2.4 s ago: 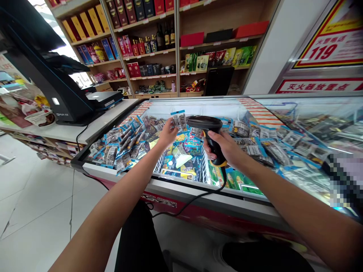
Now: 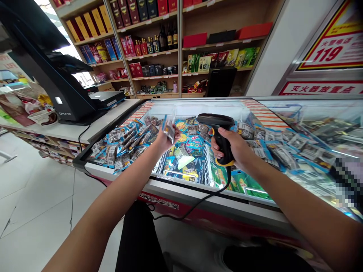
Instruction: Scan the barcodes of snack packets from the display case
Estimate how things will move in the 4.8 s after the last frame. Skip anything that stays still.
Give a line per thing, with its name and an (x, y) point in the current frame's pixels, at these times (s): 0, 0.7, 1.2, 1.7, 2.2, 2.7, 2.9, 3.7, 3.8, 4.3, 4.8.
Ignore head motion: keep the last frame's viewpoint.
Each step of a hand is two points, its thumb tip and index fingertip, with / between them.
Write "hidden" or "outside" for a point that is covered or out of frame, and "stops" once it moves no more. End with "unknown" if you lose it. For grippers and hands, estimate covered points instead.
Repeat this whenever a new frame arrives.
black and yellow barcode scanner: (220, 134) (212, 136) (222, 131) (214, 139) (216, 138) stops
blue-edged snack packet: (169, 129) (182, 129) (193, 130) (174, 123) (171, 124) (185, 131) (189, 133) hidden hidden hidden hidden
left hand: (171, 120)/(172, 126) (182, 123)/(183, 130) (199, 139)/(198, 126) (173, 120)/(179, 120) (178, 127)/(175, 122) (184, 136)/(185, 133) (188, 138)/(189, 134) (160, 133)/(155, 130) (159, 128)/(156, 124) (171, 113)/(176, 118) unknown
right hand: (213, 126)/(217, 137) (205, 129)/(203, 134) (219, 123)/(214, 127) (207, 133)/(209, 143) (208, 131)/(209, 141) (209, 129)/(217, 143) (209, 128)/(217, 143) (208, 129)/(215, 137) (208, 129)/(215, 137) (209, 131)/(213, 140) (210, 133)/(210, 141)

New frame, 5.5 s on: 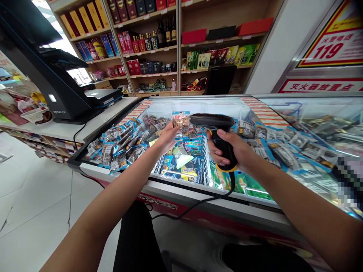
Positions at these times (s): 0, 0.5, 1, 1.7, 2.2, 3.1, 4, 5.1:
black and yellow barcode scanner: (219, 135) (219, 135) (207, 138) (203, 137) (222, 130) (222, 131) (221, 132) (216, 136)
blue-edged snack packet: hidden (183, 123) (180, 117) (182, 115) (176, 125) hidden hidden hidden
blue-edged snack packet: hidden hidden hidden hidden hidden hidden (163, 120) (175, 126)
right hand: (214, 129)/(209, 140) (214, 129)/(209, 140) (196, 143)/(207, 150) (192, 144)/(200, 150) (212, 124)/(215, 133) (213, 123)/(215, 132) (211, 124)/(214, 134) (210, 131)/(207, 141)

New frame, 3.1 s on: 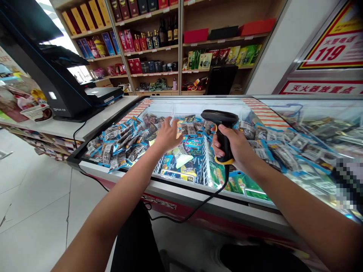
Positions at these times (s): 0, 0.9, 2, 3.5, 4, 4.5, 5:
black and yellow barcode scanner: (222, 131) (221, 132) (216, 136) (218, 136) (219, 134) (220, 134) (224, 131)
blue-edged snack packet: hidden (163, 119) (175, 125) (193, 128) hidden hidden hidden
blue-edged snack packet: hidden hidden hidden hidden hidden (132, 124) (161, 114)
left hand: (182, 136)/(179, 124) (159, 113)/(160, 111) (169, 109)/(186, 117) (193, 139)/(192, 127) (146, 138)/(145, 137) (139, 136)/(138, 134) (160, 109)/(158, 115)
right hand: (213, 123)/(215, 132) (211, 124)/(214, 134) (210, 130)/(207, 141) (208, 125)/(215, 139) (210, 124)/(212, 134) (210, 124)/(215, 136) (217, 119)/(215, 130)

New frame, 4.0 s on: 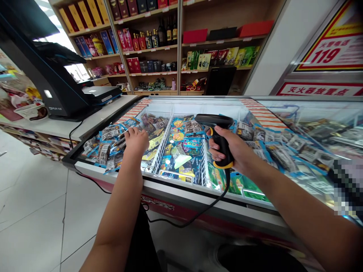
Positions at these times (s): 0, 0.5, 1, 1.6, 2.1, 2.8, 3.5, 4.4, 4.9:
black and yellow barcode scanner: (218, 134) (219, 135) (223, 131) (219, 133) (212, 139) (218, 135) (219, 134) (217, 135) (223, 132)
blue-edged snack packet: hidden (130, 123) (159, 114) (174, 125) (177, 125) (168, 121) (184, 125) hidden hidden
blue-edged snack packet: hidden hidden hidden hidden hidden hidden hidden (137, 129) (174, 108)
left hand: (144, 137)/(144, 137) (137, 135)/(137, 134) (159, 108)/(156, 114) (177, 114)/(176, 123) (172, 116)/(181, 116) (171, 116)/(172, 118) (183, 131)/(179, 128) (140, 133)/(140, 134) (175, 111)/(172, 114)
right hand: (209, 124)/(211, 134) (209, 124)/(214, 136) (216, 119)/(214, 130) (213, 124)/(211, 132) (206, 131)/(208, 142) (210, 125)/(212, 136) (210, 124)/(215, 136) (209, 126)/(215, 137) (215, 122)/(215, 133)

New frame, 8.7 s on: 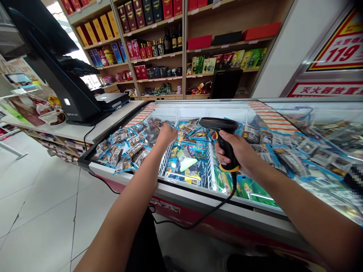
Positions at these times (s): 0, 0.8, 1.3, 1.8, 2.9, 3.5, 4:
blue-edged snack packet: hidden hidden (156, 124) (168, 119) (177, 121) (179, 133) hidden
left hand: (177, 130)/(172, 128) (162, 127)/(154, 127) (158, 136)/(162, 128) (167, 123)/(168, 119) (175, 127)/(172, 120) (178, 135)/(170, 129) (137, 150)/(137, 146)

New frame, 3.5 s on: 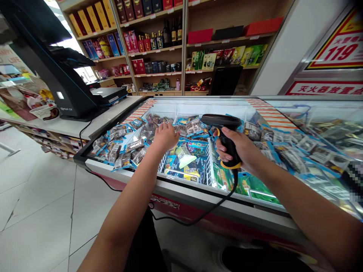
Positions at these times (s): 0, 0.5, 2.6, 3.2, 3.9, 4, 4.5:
left hand: (178, 132)/(170, 126) (136, 147)/(136, 142) unknown
right hand: (216, 126)/(220, 136) (213, 127)/(220, 137) (216, 133)/(213, 141) (215, 133)/(213, 142) (215, 132)/(213, 141) (215, 132)/(214, 141) (210, 134)/(212, 144)

